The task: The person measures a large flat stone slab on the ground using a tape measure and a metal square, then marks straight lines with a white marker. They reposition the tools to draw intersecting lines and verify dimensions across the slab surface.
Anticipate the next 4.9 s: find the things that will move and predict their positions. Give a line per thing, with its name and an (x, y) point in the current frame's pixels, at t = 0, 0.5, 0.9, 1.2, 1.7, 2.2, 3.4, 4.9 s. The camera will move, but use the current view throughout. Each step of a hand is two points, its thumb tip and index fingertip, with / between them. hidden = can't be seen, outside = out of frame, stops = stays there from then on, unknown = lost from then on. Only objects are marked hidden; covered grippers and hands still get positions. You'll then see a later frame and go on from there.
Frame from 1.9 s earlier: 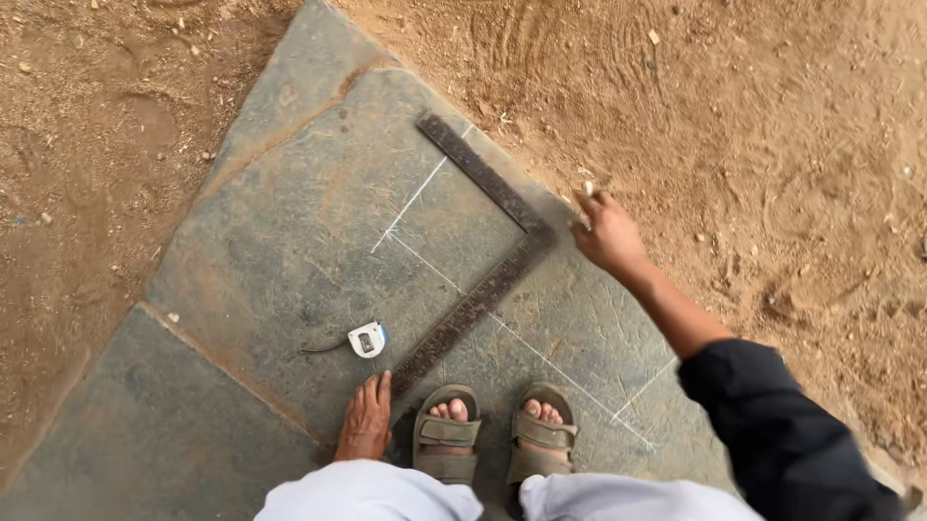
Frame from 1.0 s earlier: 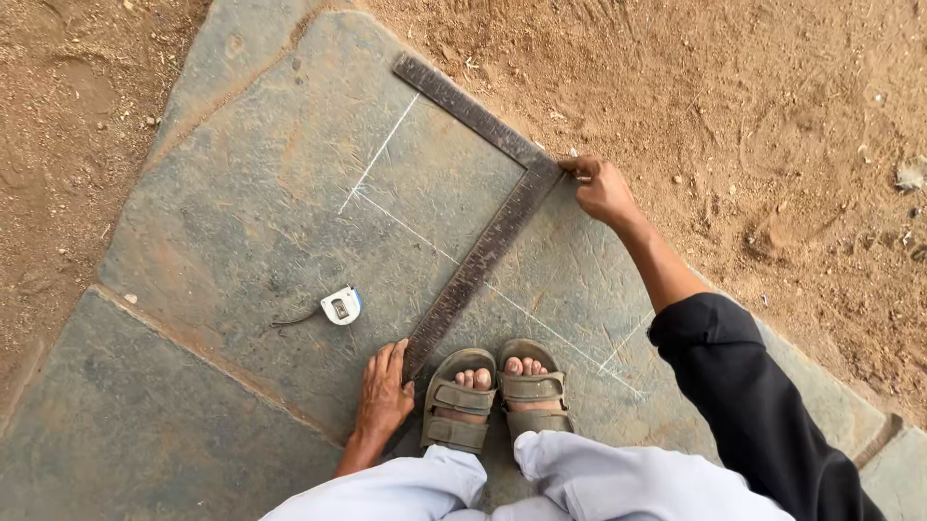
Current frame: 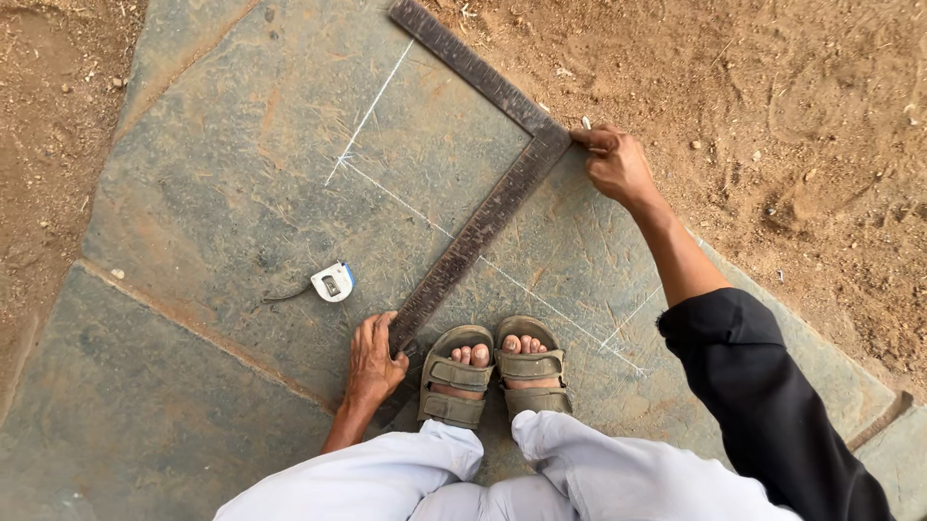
small white chalk marker: (587, 124) (585, 123) (584, 123) (583, 122) (578, 122) (580, 123) (594, 116) (537, 189)
left hand: (401, 356)/(391, 310) (403, 357)/(393, 311) (402, 356)/(391, 311) (400, 355)/(389, 311) (398, 357)/(386, 312) (397, 358)/(387, 313) (399, 355)/(400, 308) (399, 359)/(412, 312)
right hand: (605, 167)/(570, 136) (604, 168)/(571, 136) (604, 165)/(568, 134) (601, 161)/(565, 135) (599, 163)/(561, 132) (600, 164)/(562, 136) (593, 137)/(576, 128) (549, 193)/(549, 198)

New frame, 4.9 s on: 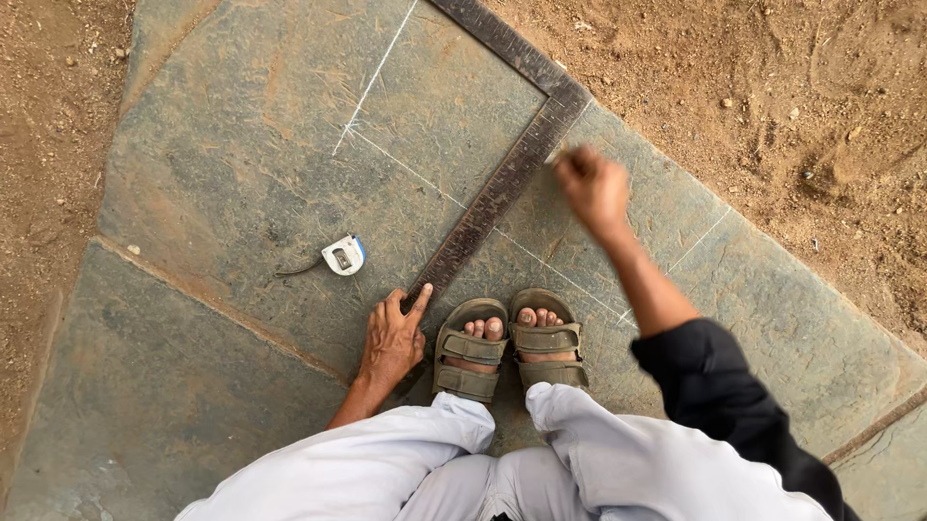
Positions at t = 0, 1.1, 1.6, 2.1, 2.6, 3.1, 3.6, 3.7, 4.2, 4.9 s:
L-shaped metal square: (505, 184) (493, 191) (500, 189) (641, 275) (794, 361) (826, 341) stops
white and blue tape measure: (343, 256) (343, 256) (343, 256) (343, 256) (377, 252) (409, 248) (483, 292) (483, 296) (352, 248) (396, 178)
small white chalk marker: (555, 156) (560, 42) (683, 165) (801, 284) (708, 284) (616, 285) (525, 285) (526, 285) (711, 257) (653, 205)
left hand: (414, 333)/(427, 286) (411, 308)/(387, 267) (406, 306)/(393, 286) (522, 218)/(548, 200) (385, 205)/(371, 169) (428, 261)/(419, 229) (509, 295)/(502, 275) (506, 297)/(496, 276) (377, 246)/(354, 231) (412, 180)/(400, 168)
right hand: (568, 161)/(567, 166) (536, 87)/(553, 66) (548, 80)/(570, 50) (798, 276)/(813, 288) (745, 409)/(753, 411) (709, 327)/(710, 311) (515, 297)/(512, 286) (519, 293)/(518, 285) (718, 253)/(714, 261) (701, 212)/(692, 219)

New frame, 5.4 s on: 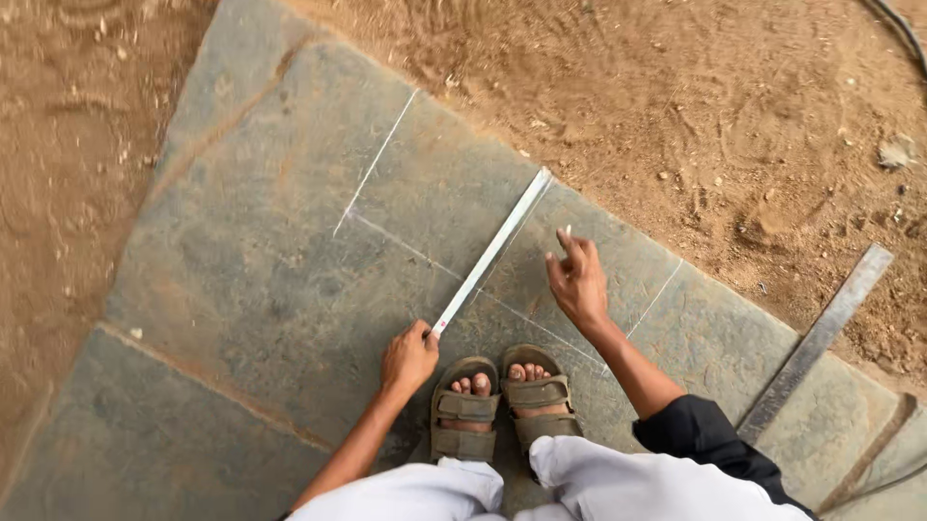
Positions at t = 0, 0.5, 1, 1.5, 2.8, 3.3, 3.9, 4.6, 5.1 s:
white and blue tape measure: (429, 336) (418, 346) (402, 393) (406, 388) (408, 388) (400, 401) (391, 431) stops
small white chalk marker: (568, 230) (581, 263) (570, 257) (539, 285) (484, 283) (658, 248) (438, 376) (434, 386) (432, 385)
left hand: (436, 333)/(427, 333) (432, 335)/(416, 341) (419, 381)/(404, 385) (418, 379)/(407, 386) (417, 383)/(410, 392) (421, 386)/(408, 392) (412, 419)/(402, 422) (418, 412)/(409, 413) (421, 413)/(412, 414)
right hand: (548, 256)/(560, 229) (575, 277)/(575, 266) (578, 271)/(572, 264) (550, 299)/(543, 292) (492, 289)/(496, 286) (629, 256)/(621, 251) (442, 376)/(439, 369) (440, 390)/(441, 383) (438, 390)/(437, 383)

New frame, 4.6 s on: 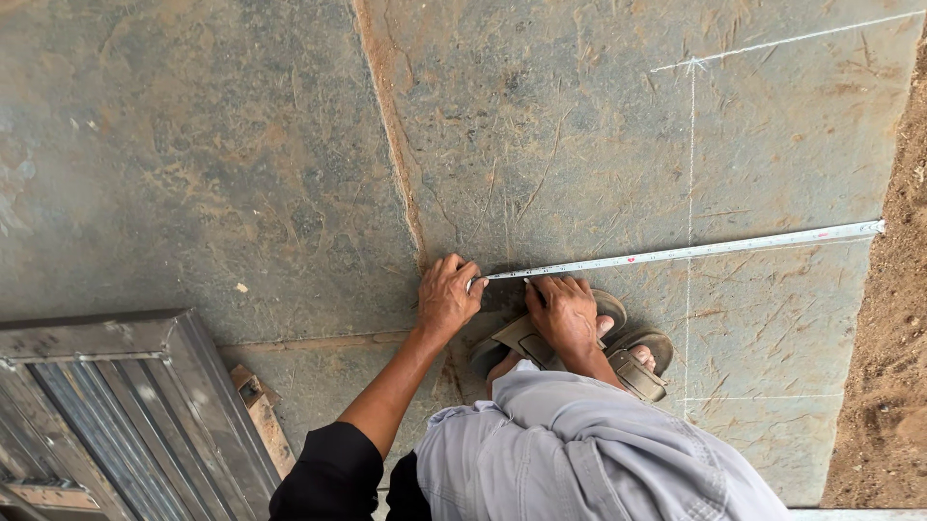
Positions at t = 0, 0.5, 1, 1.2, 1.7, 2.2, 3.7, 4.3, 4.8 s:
white and blue tape measure: (469, 284) (470, 285) (470, 287) (470, 286) (471, 284) (483, 273) (467, 49) stops
small white chalk marker: (527, 281) (529, 280) (529, 282) (529, 283) (531, 279) (732, 254) hidden hidden hidden
left hand: (484, 282)/(474, 273) (486, 285)/(476, 277) (486, 286)/(476, 279) (486, 286)/(476, 280) (486, 285)/(476, 279) (501, 273)/(489, 264) (510, 119)/outside (549, 107)/outside (568, 105)/outside
right hand: (530, 289)/(535, 285) (531, 288)/(536, 282) (531, 290)/(534, 281) (533, 289)/(536, 282) (534, 286)/(538, 282) (716, 230)/(722, 224) (732, 404)/(721, 394) (664, 429)/(658, 416) outside/(605, 506)

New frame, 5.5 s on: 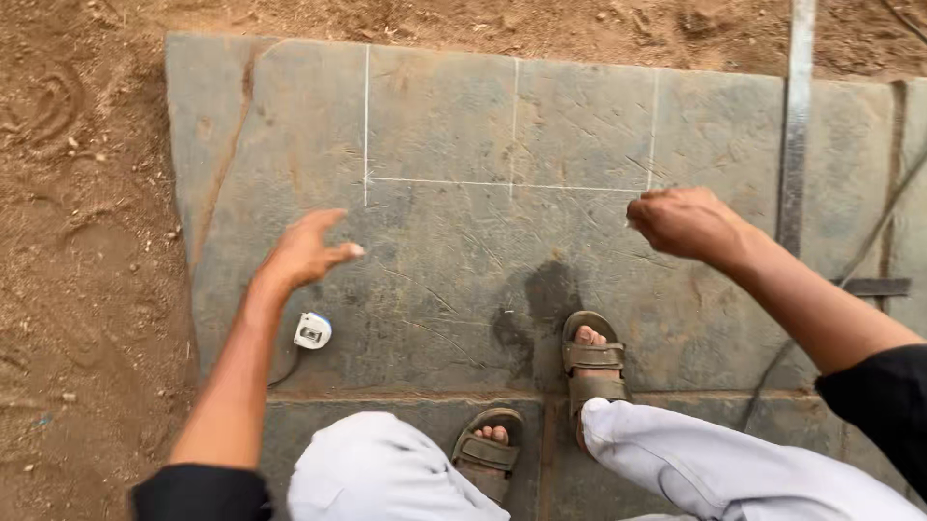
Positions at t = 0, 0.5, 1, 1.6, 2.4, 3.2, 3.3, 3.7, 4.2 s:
small white chalk marker: hidden hidden (530, 50) (625, 168) (641, 197) (485, 71) (429, 97) (372, 169) hidden
left hand: (363, 260)/(328, 226) (526, 340)/(513, 304) (520, 348)/(500, 313) (490, 348)/(488, 312) (506, 355)/(493, 318) (522, 352)/(505, 313) (524, 351)/(505, 312) (525, 358)/(507, 316) (523, 361)/(505, 321)
right hand: (631, 217)/(639, 218) (509, 161)/(503, 167) (556, 94)/(527, 72) (635, 192)/(623, 167) (648, 194)/(644, 191) (487, 76)/(485, 67) (436, 106)/(430, 94) (404, 178)/(371, 163) (603, 106)/(582, 79)

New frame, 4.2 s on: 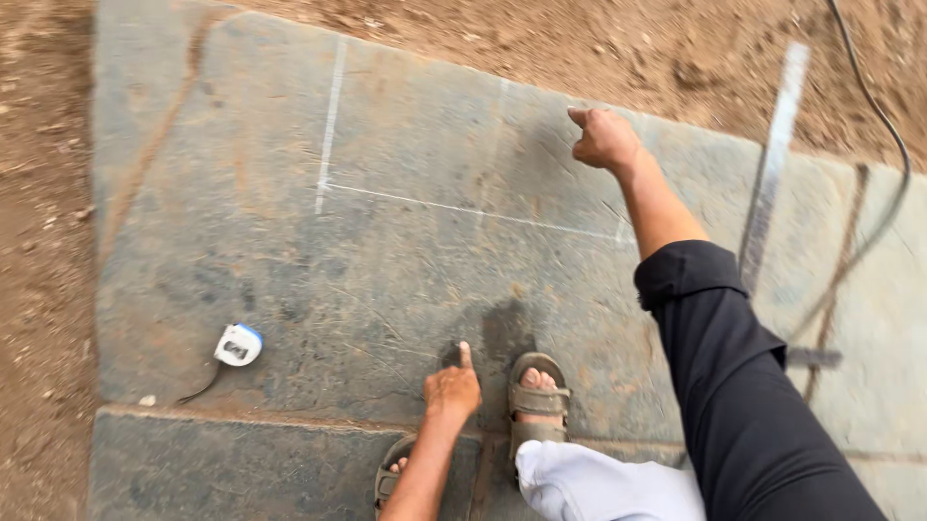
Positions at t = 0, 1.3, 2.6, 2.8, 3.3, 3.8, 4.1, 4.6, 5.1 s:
left hand: (468, 388)/(456, 343) (260, 250)/(245, 237) (235, 267)/(222, 251) (235, 248)/(223, 239) (239, 248)/(224, 236) (236, 249)/(219, 238) (235, 249)/(219, 239) (232, 264)/(218, 246) (227, 266)/(220, 247)
right hand: (585, 142)/(569, 109) (555, 221)/(557, 227) (550, 272)/(550, 273) stops

